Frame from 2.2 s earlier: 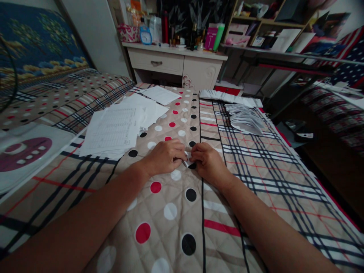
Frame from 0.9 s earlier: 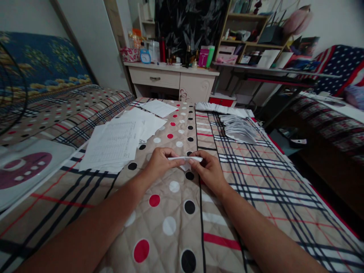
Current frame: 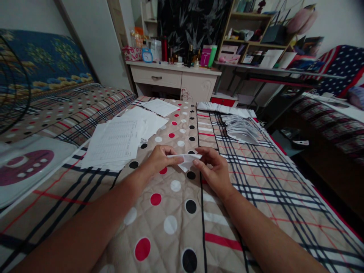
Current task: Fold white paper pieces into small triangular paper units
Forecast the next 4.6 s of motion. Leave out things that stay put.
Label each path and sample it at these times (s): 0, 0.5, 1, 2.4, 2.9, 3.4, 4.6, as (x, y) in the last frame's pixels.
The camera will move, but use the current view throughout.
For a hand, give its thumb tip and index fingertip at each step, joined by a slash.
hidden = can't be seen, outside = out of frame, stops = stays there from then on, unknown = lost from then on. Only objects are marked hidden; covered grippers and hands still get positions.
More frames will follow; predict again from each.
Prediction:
left hand: (186, 160)/(177, 160) (185, 160)/(176, 160) (189, 161)/(179, 162) (189, 156)/(184, 160) (182, 152)/(186, 153) (174, 145)/(177, 145) (189, 154)/(184, 162)
right hand: (194, 160)/(195, 153) (199, 159)/(194, 156) (200, 156)/(200, 169) (191, 159)/(192, 166) (195, 156)/(195, 165) (190, 158)/(197, 173) (193, 155)/(188, 177)

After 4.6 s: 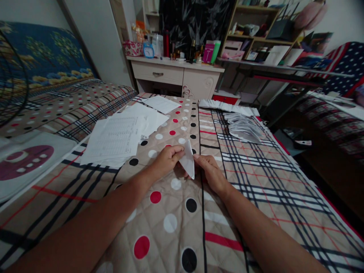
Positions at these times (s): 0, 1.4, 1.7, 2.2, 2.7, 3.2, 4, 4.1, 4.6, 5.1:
small folded white paper: (188, 160) (196, 162) (197, 165) (196, 161) (190, 152) (188, 155) (188, 157) (187, 158) (188, 157) (189, 155)
left hand: (190, 152)/(184, 160) (190, 157)/(198, 144) (186, 160)/(200, 157) (190, 170)/(190, 166) (192, 159)/(182, 160) (190, 169)/(187, 165) (190, 171)/(187, 168) (189, 175)/(188, 170) (192, 163)/(186, 166) (190, 158)/(188, 160)
right hand: (194, 153)/(189, 175) (189, 159)/(191, 164) (193, 160)/(194, 165) (193, 159)/(194, 165) (189, 159)/(193, 148) (190, 162)/(194, 163) (186, 169)/(189, 166) (185, 171)/(188, 167) (188, 161)/(187, 166) (189, 160)/(188, 162)

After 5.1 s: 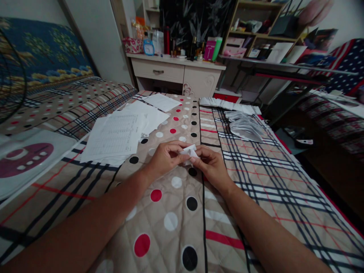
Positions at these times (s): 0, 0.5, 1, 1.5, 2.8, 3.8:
right hand: (189, 158)/(189, 160) (192, 156)/(191, 162) (191, 157)/(201, 154) (191, 156)/(196, 149) (195, 154)/(195, 155) (193, 153)/(193, 154)

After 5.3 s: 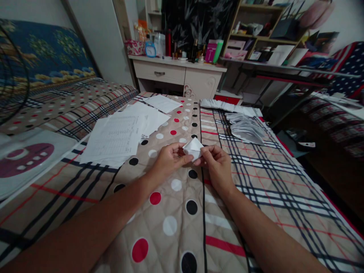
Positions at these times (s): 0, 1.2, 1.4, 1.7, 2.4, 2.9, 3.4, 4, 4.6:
small folded white paper: (193, 149) (189, 152) (189, 153) (188, 154) (187, 151) (187, 154) (184, 157) (184, 159) (191, 157)
left hand: (195, 156)/(191, 149) (184, 150)/(186, 151) (184, 149)/(185, 153) (185, 149)/(186, 152) (181, 145)/(180, 146) (189, 150)/(185, 146) (190, 152)/(185, 150) (192, 155)/(185, 159) (193, 154)/(185, 165)
right hand: (202, 147)/(202, 153) (186, 160)/(190, 165) (186, 160)/(191, 164) (186, 160)/(191, 165) (196, 159)/(194, 165) (192, 161)/(194, 165) (191, 159)/(193, 163) (188, 159)/(194, 164) (195, 153)/(202, 166)

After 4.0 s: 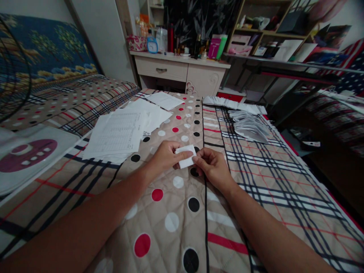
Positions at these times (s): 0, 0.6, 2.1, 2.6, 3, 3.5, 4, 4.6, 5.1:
small folded white paper: (186, 156) (194, 154) (196, 142) (191, 152) (189, 152) (190, 153) (190, 153) (189, 155) (193, 151)
left hand: (195, 152)/(187, 156) (195, 151)/(188, 162) (192, 144)/(192, 139) (192, 151)/(193, 151) (193, 151)/(196, 151) (191, 151)/(194, 151) (190, 151)/(193, 151) (191, 152)/(193, 154) (181, 146)/(184, 145)
right hand: (191, 156)/(197, 161) (198, 150)/(205, 164) (193, 151)/(193, 165) (198, 150)/(197, 149) (196, 155)/(194, 154) (197, 154)/(194, 153) (199, 152)/(196, 153) (198, 155)/(194, 155) (205, 150)/(200, 150)

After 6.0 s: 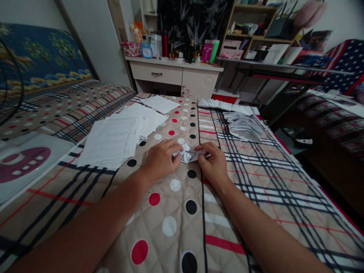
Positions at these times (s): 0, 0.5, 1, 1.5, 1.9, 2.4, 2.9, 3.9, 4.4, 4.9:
left hand: (178, 155)/(183, 152) (177, 160)/(189, 146) (180, 158)/(188, 147) (184, 158)/(184, 152) (179, 157)/(183, 153) (174, 154)/(182, 154) (185, 164)/(186, 157) (184, 164)/(185, 157) (186, 158)/(183, 158) (182, 154)/(187, 153)
right hand: (202, 156)/(194, 152) (196, 163)/(189, 147) (196, 161)/(191, 146) (195, 160)/(191, 157) (195, 160)/(192, 155) (195, 161)/(190, 153) (195, 158)/(191, 159) (191, 161)/(187, 160) (192, 157)/(195, 155) (192, 158)/(196, 150)

